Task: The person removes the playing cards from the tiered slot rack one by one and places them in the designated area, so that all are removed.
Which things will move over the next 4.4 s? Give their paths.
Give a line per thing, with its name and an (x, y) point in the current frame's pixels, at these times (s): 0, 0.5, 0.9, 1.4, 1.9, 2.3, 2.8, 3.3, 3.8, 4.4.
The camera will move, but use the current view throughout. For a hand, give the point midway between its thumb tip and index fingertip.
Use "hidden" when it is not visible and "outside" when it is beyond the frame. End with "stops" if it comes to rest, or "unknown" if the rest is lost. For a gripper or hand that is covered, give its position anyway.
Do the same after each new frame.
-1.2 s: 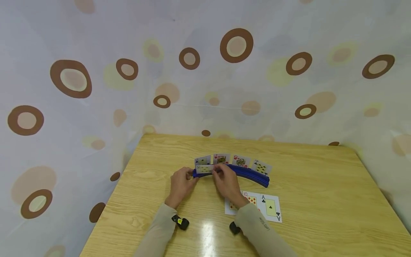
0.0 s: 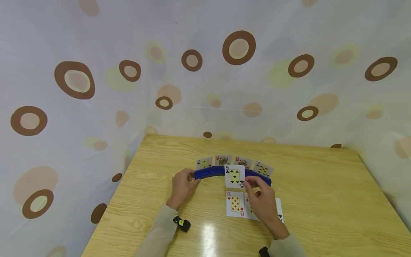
five of clubs playing card: (235, 176) (250, 181) (259, 186) (275, 188) (287, 194) (292, 201) (293, 208) (293, 211) stops
right hand: (248, 180) (263, 185) (271, 190) (287, 191) (300, 197) (306, 203) (307, 208) (308, 211) (308, 211) (302, 205)

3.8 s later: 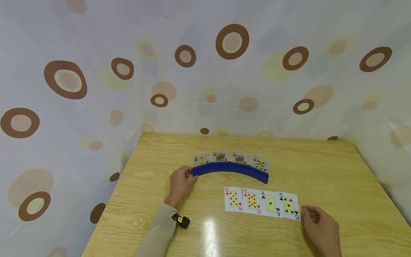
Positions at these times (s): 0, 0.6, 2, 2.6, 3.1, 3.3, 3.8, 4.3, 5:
seven of clubs playing card: (260, 165) (260, 165) (260, 165) (259, 165) (263, 165) (264, 165) (265, 170) (257, 182) (242, 208)
right hand: (305, 204) (299, 198) (271, 169) (269, 167) (273, 167) (275, 168) (276, 173) (268, 183) (254, 204)

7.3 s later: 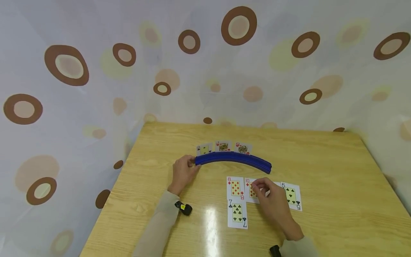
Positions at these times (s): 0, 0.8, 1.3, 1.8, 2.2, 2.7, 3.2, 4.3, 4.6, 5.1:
queen of hearts playing card: (243, 148) (243, 148) (242, 151) (243, 155) (248, 163) (256, 175) (260, 189) (259, 214) (259, 214) (256, 218)
right hand: (256, 183) (260, 149) (254, 151) (256, 155) (261, 162) (269, 173) (273, 184) (269, 202) (269, 203) (271, 199)

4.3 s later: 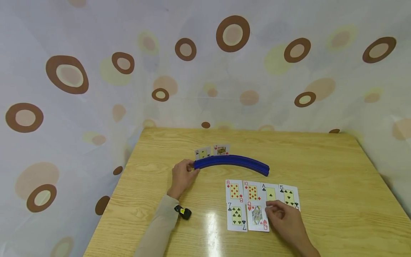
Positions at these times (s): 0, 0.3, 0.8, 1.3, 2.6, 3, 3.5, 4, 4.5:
jack of hearts playing card: (221, 150) (221, 150) (221, 150) (221, 150) (221, 150) (221, 150) (221, 150) (220, 153) (233, 158)
right hand: (268, 204) (268, 205) (270, 201) (259, 187) (238, 152) (236, 152) (234, 150) (232, 151) (244, 157)

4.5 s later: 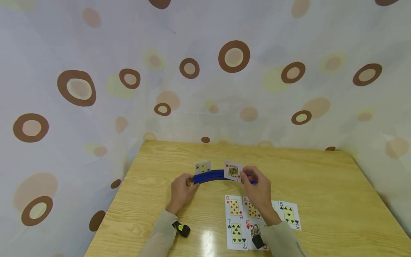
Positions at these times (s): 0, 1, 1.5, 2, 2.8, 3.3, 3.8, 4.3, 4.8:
jack of hearts playing card: (233, 171) (259, 206) (263, 210) (271, 219) (277, 231) (276, 232) (274, 235) stops
right hand: (244, 170) (270, 199) (275, 204) (281, 212) (287, 222) (288, 223) (282, 232) (282, 236) (282, 225)

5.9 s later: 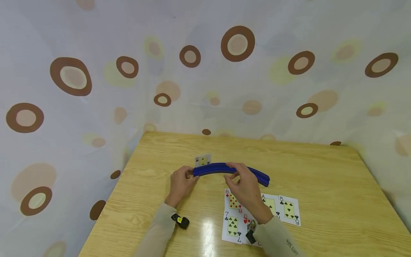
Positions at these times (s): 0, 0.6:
right hand: (230, 169) (216, 162)

